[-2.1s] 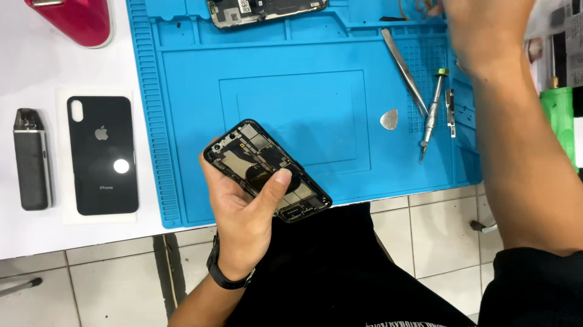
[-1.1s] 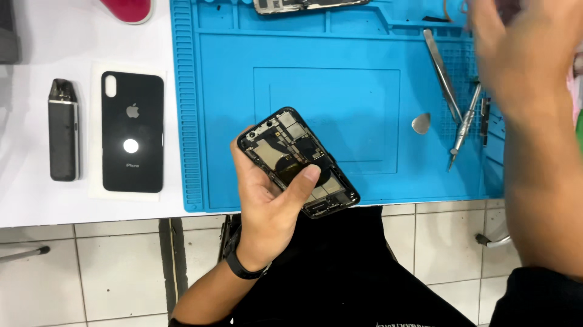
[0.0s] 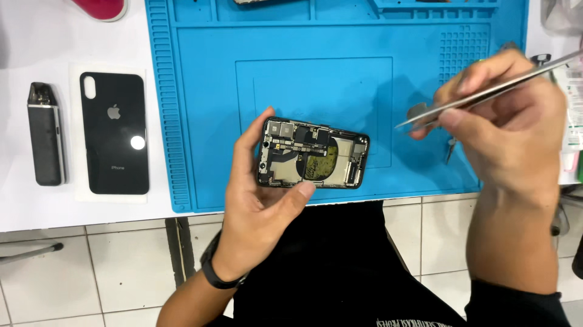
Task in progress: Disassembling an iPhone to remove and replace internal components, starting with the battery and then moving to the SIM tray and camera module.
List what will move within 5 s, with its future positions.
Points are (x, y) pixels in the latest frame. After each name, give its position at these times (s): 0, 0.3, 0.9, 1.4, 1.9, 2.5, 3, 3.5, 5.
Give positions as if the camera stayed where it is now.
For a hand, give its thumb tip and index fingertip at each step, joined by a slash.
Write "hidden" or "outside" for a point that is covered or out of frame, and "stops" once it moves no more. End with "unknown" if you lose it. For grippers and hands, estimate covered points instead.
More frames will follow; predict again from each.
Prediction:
opened iPhone chassis: (312, 154) (301, 160) stops
metal tweezers: (492, 91) (406, 128) (386, 145) (386, 145) (387, 145) (385, 146) (385, 146) (383, 147) (390, 137)
left hand: (308, 181)/(266, 114) (280, 198)/(255, 119) (297, 192)/(302, 141) (296, 184)/(302, 143) (294, 181)/(303, 142) (295, 185)/(302, 143) stops
right hand: (437, 112)/(458, 89) (363, 135)/(391, 125) (341, 141)/(341, 132) (340, 139)/(339, 136) (340, 137)/(339, 135) (338, 137)/(338, 135) (339, 138)/(339, 136) (337, 137)/(337, 135) (346, 141)/(348, 129)

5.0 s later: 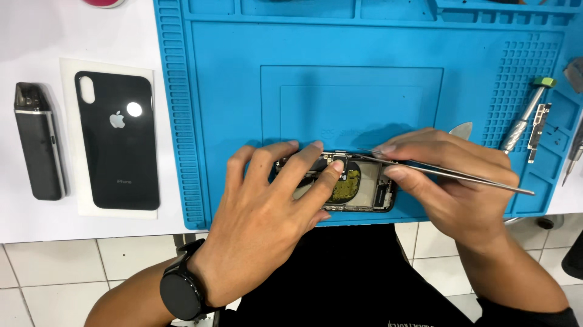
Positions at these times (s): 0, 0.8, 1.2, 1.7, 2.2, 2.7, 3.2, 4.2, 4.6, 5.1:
metal tweezers: (441, 173) (419, 167) (417, 164) (421, 162) (489, 138) (491, 37) (480, 21) (479, 4) (571, 25) (526, 40)
SIM tray: (340, 153) (337, 153) (337, 151) (340, 146) (375, 116) (386, 48) (391, 42) (388, 45) (390, 45) (398, 54)
left hand: (320, 208)/(333, 167) (321, 206)/(333, 167) (322, 205)/(333, 166) (321, 206)/(334, 167) (322, 211)/(333, 169) (320, 215)/(334, 169) (319, 216)/(333, 169) (373, 89)/(382, 44) (370, 97)/(384, 42) (363, 124)/(326, 137)
right hand: (387, 171)/(390, 156) (368, 167)/(369, 156) (368, 157)/(368, 155) (370, 152)/(371, 148) (416, 117)/(417, 122) (417, 39)/(427, 37) (411, 40)/(419, 27) (410, 28)/(418, 21) (488, 52)/(501, 27) (490, 79)/(531, 64)

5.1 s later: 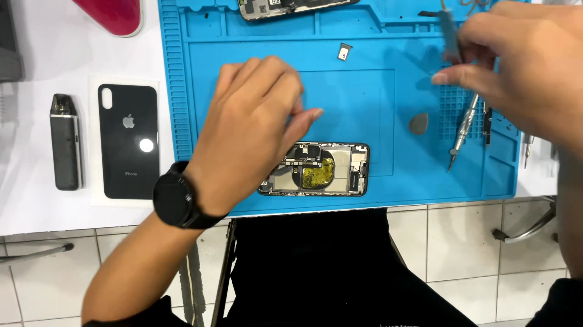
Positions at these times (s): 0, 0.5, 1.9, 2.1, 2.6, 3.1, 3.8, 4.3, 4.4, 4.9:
opened iPhone chassis: (312, 169) (312, 170) (335, 183) stops
metal tweezers: (451, 41) (416, 60) stops
left hand: (320, 106)/(288, 115) (291, 205)/(268, 139) (345, 220)/(302, 127) stops
right hand: (435, 76)/(465, 61) (428, 67)/(438, 37) (343, 168)/(343, 163) (343, 168)/(342, 163) (340, 169)/(342, 164) (340, 166)/(339, 167) stops

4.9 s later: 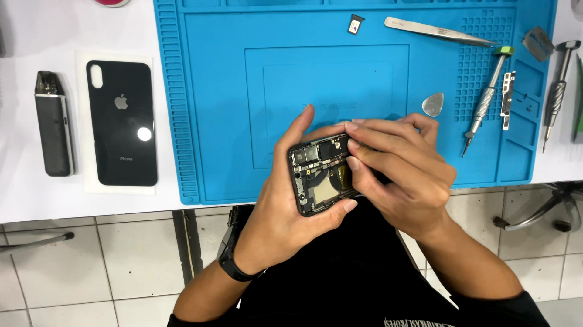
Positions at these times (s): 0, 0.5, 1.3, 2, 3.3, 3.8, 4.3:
left hand: (353, 203)/(309, 109) (353, 204)/(314, 112) (342, 199)/(318, 129) (344, 200)/(319, 131) (334, 196)/(317, 129) (335, 198)/(315, 128) (332, 199)/(312, 127)
right hand: (351, 147)/(349, 151) (375, 147)/(363, 140) (339, 157)/(347, 158) (337, 155)/(344, 159) (344, 164)/(341, 156) (350, 158)/(344, 152) (340, 166)/(332, 162)

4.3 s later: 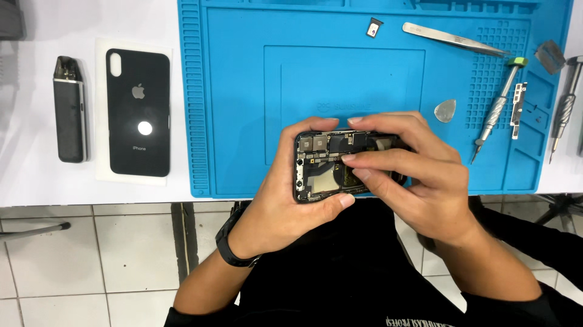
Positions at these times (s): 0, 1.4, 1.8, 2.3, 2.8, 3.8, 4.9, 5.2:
left hand: (350, 197)/(331, 125) (352, 193)/(334, 129) (357, 197)/(331, 125) (358, 197)/(327, 128) (362, 198)/(333, 136) (362, 195)/(329, 136) (357, 192)/(325, 135) (359, 199)/(327, 131)
right hand: (357, 165)/(349, 161) (373, 154)/(361, 150) (351, 145)/(355, 143) (337, 149)/(341, 152) (341, 155)/(346, 160) (342, 153)/(346, 134) (345, 156)/(329, 146) (336, 170)/(342, 135)

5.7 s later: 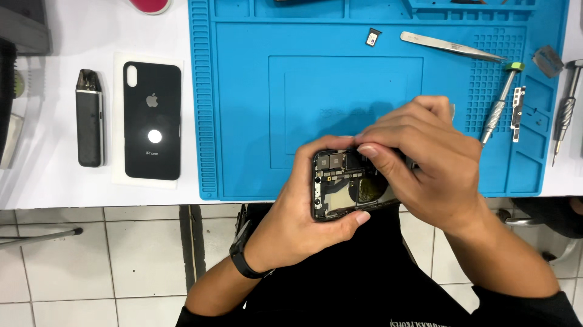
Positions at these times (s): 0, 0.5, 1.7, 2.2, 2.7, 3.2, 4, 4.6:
opened iPhone chassis: (364, 180) (359, 174) (355, 172) (355, 170) (354, 169) (357, 172) (359, 169) (353, 161)
left hand: (365, 216)/(344, 143) (359, 210)/(335, 130) (361, 203)/(336, 132) (360, 201)/(337, 132) (359, 199)/(333, 127) (355, 204)/(336, 120) (360, 199)/(334, 118) (355, 197)/(325, 107)
right hand: (363, 143)/(363, 150) (370, 161)/(388, 156) (347, 168)/(344, 163) (357, 162)/(348, 165) (348, 163)/(344, 159) (348, 164)/(343, 161) (359, 158)/(345, 172) (366, 195)/(370, 125)

